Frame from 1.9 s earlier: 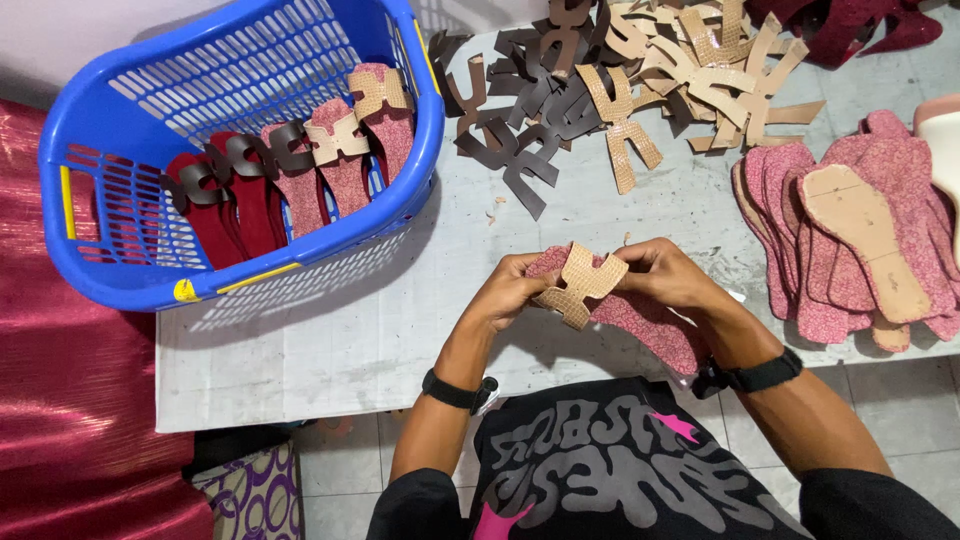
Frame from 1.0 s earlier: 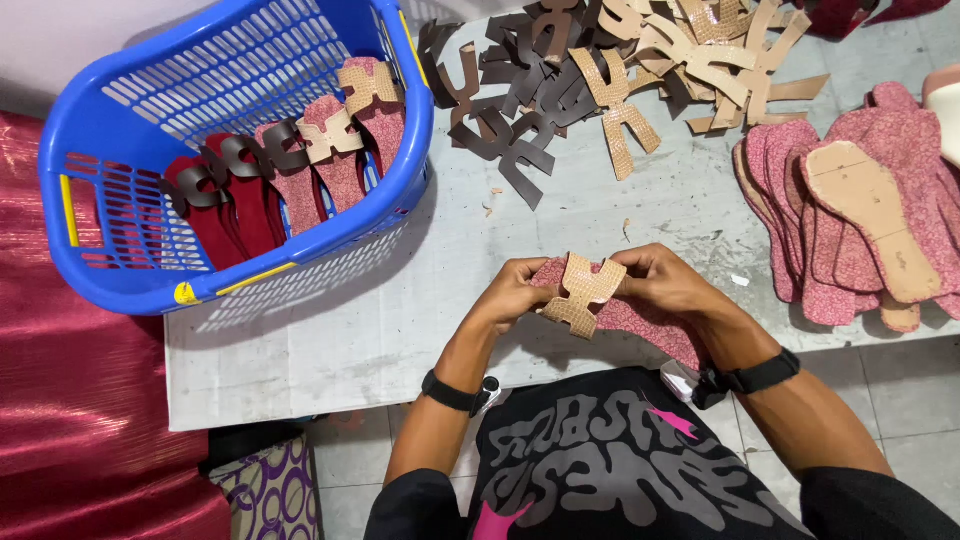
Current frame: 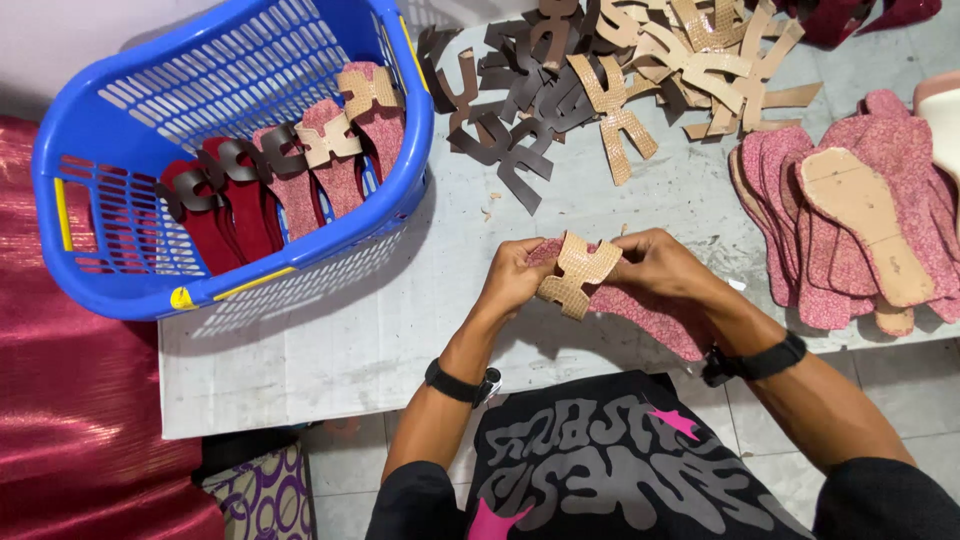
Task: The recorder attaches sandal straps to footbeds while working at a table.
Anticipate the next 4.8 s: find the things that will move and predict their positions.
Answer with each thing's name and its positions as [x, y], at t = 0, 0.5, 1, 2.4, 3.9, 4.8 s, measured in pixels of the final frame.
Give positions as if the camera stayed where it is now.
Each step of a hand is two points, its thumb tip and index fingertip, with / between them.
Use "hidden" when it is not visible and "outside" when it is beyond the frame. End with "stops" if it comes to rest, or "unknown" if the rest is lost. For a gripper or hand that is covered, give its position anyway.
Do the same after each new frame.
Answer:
pink sandal with tan woven strap: [615, 294] [605, 293] [591, 285] [541, 126] [562, 118] [603, 107]
left hand: [560, 262]/[569, 247] [550, 254]/[561, 248] [535, 259]/[546, 247] [527, 212]/[512, 188] [567, 212]/[552, 189] [620, 195]/[602, 176]
right hand: [600, 270]/[592, 263] [589, 272]/[580, 267] [575, 272]/[563, 264] [549, 243]/[550, 229] [600, 217]/[591, 214] [643, 198]/[634, 201]

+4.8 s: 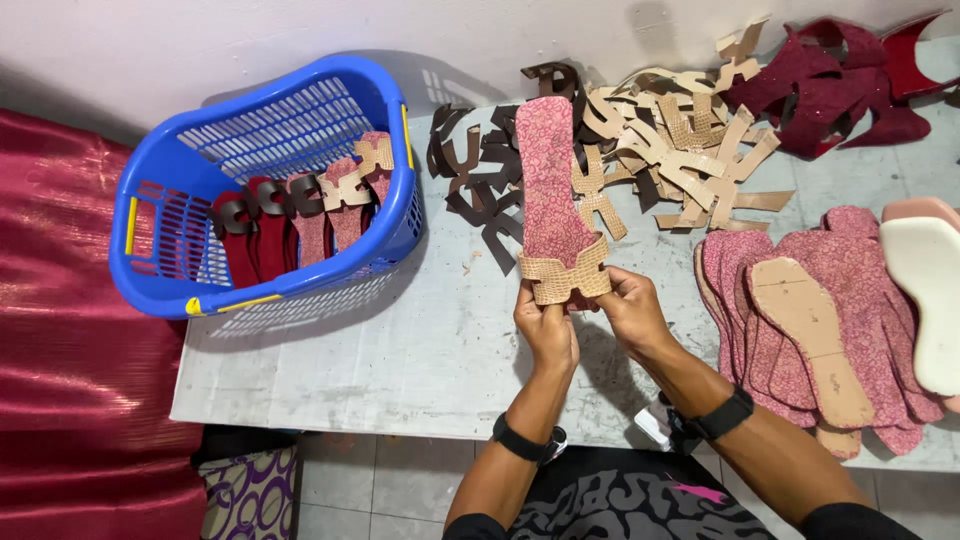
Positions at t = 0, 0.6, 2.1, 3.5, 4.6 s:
pink sandal with tan woven strap: [554, 202] [549, 208] [578, 243] [585, 203] [443, 217]
left hand: [559, 281]/[546, 262] [549, 284]/[539, 266] [580, 327]/[567, 305] [585, 292]/[574, 272] [436, 294]/[427, 276]
right hand: [585, 285]/[579, 287] [581, 299]/[574, 291] [608, 340]/[599, 341] [607, 301]/[603, 291] [470, 311]/[464, 304]

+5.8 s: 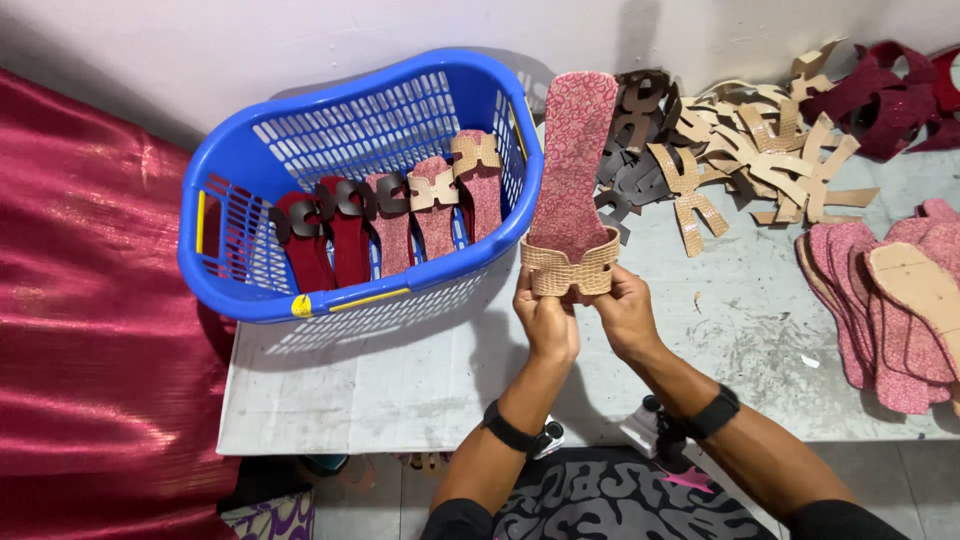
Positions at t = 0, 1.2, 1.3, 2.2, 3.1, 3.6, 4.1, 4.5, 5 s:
pink sandal with tan woven strap: [571, 187] [645, 230] [618, 211] [570, 182] [673, 181] [812, 224] [853, 228] [871, 230] [873, 238]
left hand: [554, 268]/[549, 252] [577, 289]/[590, 259] [573, 272]/[577, 251] [572, 265]/[563, 246] [653, 259]/[645, 243] [736, 282]/[741, 257] [774, 288]/[780, 264] [787, 291]/[790, 268] [784, 294]/[788, 273]
right hand: [580, 285]/[578, 272] [635, 274]/[620, 276] [653, 251]/[625, 264] [607, 264]/[601, 270] [682, 274]/[677, 273] [804, 266]/[768, 244] [803, 258]/[793, 257] [821, 262]/[808, 264] [834, 266]/[823, 259]

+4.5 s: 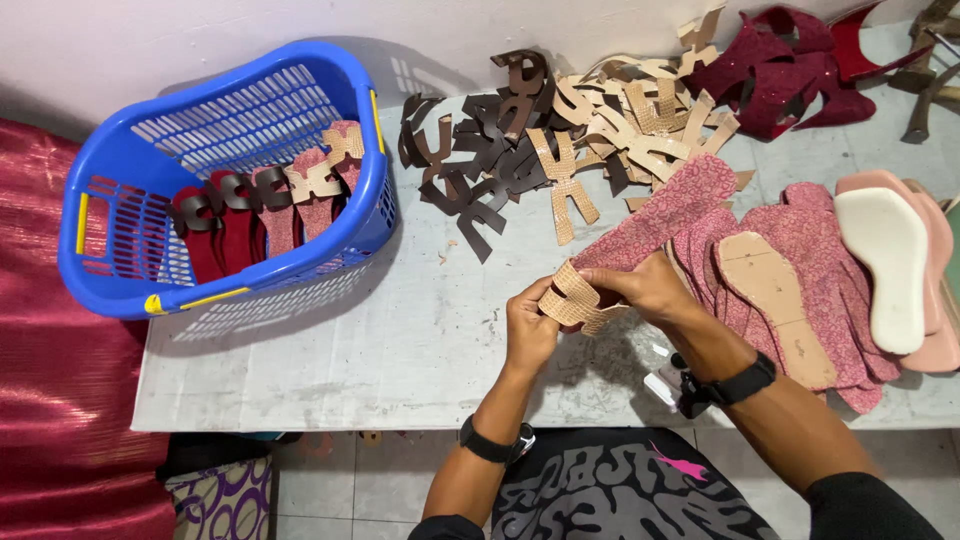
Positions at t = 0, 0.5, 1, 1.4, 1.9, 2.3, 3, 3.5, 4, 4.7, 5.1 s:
pink sandal with tan woven strap: [641, 240] [644, 247] [625, 237] [636, 253] [631, 256] [616, 242] [527, 196] [526, 195] [501, 199] [363, 193] [323, 207]
left hand: [571, 300]/[573, 277] [573, 302]/[577, 281] [558, 295]/[561, 273] [561, 303]/[568, 277] [560, 308]/[568, 286] [557, 304]/[565, 284] [536, 271]/[522, 251] [536, 276]/[522, 255] [488, 279]/[481, 264] [357, 275]/[351, 260] [304, 280]/[301, 268]
right hand: [587, 274]/[585, 274] [595, 279]/[597, 269] [608, 280]/[606, 280] [601, 307]/[613, 304] [584, 286]/[580, 283] [605, 274]/[605, 279] [565, 280]/[556, 273] [568, 281]/[562, 274] [526, 294]/[517, 289] [394, 284]/[390, 280] [347, 302]/[346, 301]

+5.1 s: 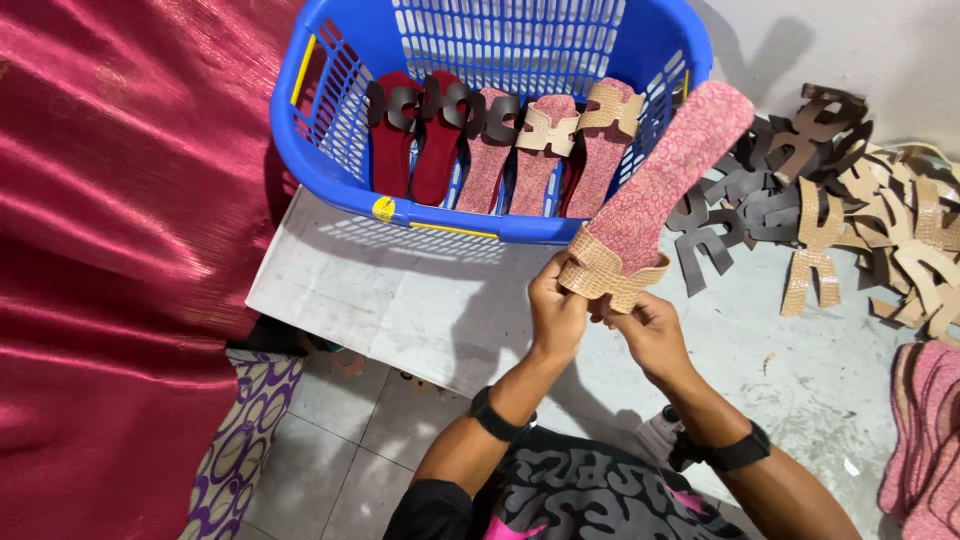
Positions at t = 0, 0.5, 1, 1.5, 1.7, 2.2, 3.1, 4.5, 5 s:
pink sandal with tan woven strap: [654, 199] [595, 228] [580, 254] [546, 203] [517, 169] [445, 101] [418, 127] [399, 139] [399, 139]
left hand: [590, 267]/[590, 253] [512, 254]/[526, 223] [498, 224]/[535, 196] [475, 148]/[496, 122] [442, 101]/[468, 74] [351, 69]/[369, 73] [327, 150]/[336, 137] [377, 180]/[380, 169] [616, 316]/[622, 313]
right hand: [609, 307]/[602, 303] [635, 277]/[623, 270] [583, 212]/[560, 169] [531, 161]/[501, 119] [510, 121]/[496, 102] [439, 57]/[436, 47] [432, 98]/[432, 93] [504, 16]/[478, 7] [882, 357]/[875, 335]

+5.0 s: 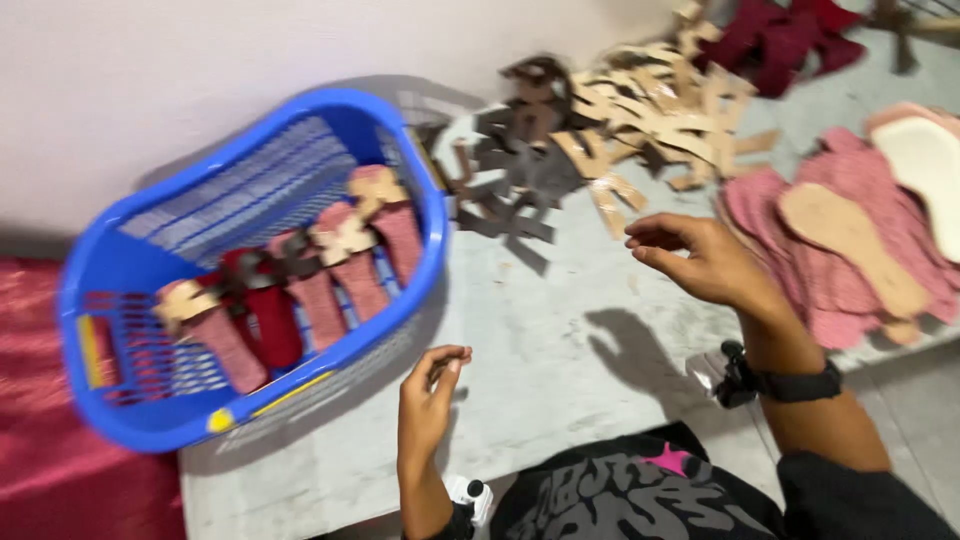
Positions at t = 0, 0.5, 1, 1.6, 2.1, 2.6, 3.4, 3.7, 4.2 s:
pink footbed with tan underside: [850, 247] [871, 228] [891, 205] [756, 244] [626, 298] [567, 288] [625, 228] [634, 218] [646, 212]
left hand: [455, 363]/[462, 354] [627, 283]/[624, 279] [754, 278]/[743, 273] [652, 252]/[644, 244] [563, 290]/[567, 273] [528, 295]/[527, 281] [563, 254]/[562, 243] [577, 250]/[569, 238] [588, 243]/[581, 233]
right hand: [633, 259]/[623, 242] [867, 256]/[898, 228] [870, 247]/[883, 240] [751, 313]/[747, 264] [653, 357]/[629, 315] [593, 351]/[579, 310] [616, 130]/[607, 132] [584, 135]/[595, 117] [620, 109]/[623, 113]

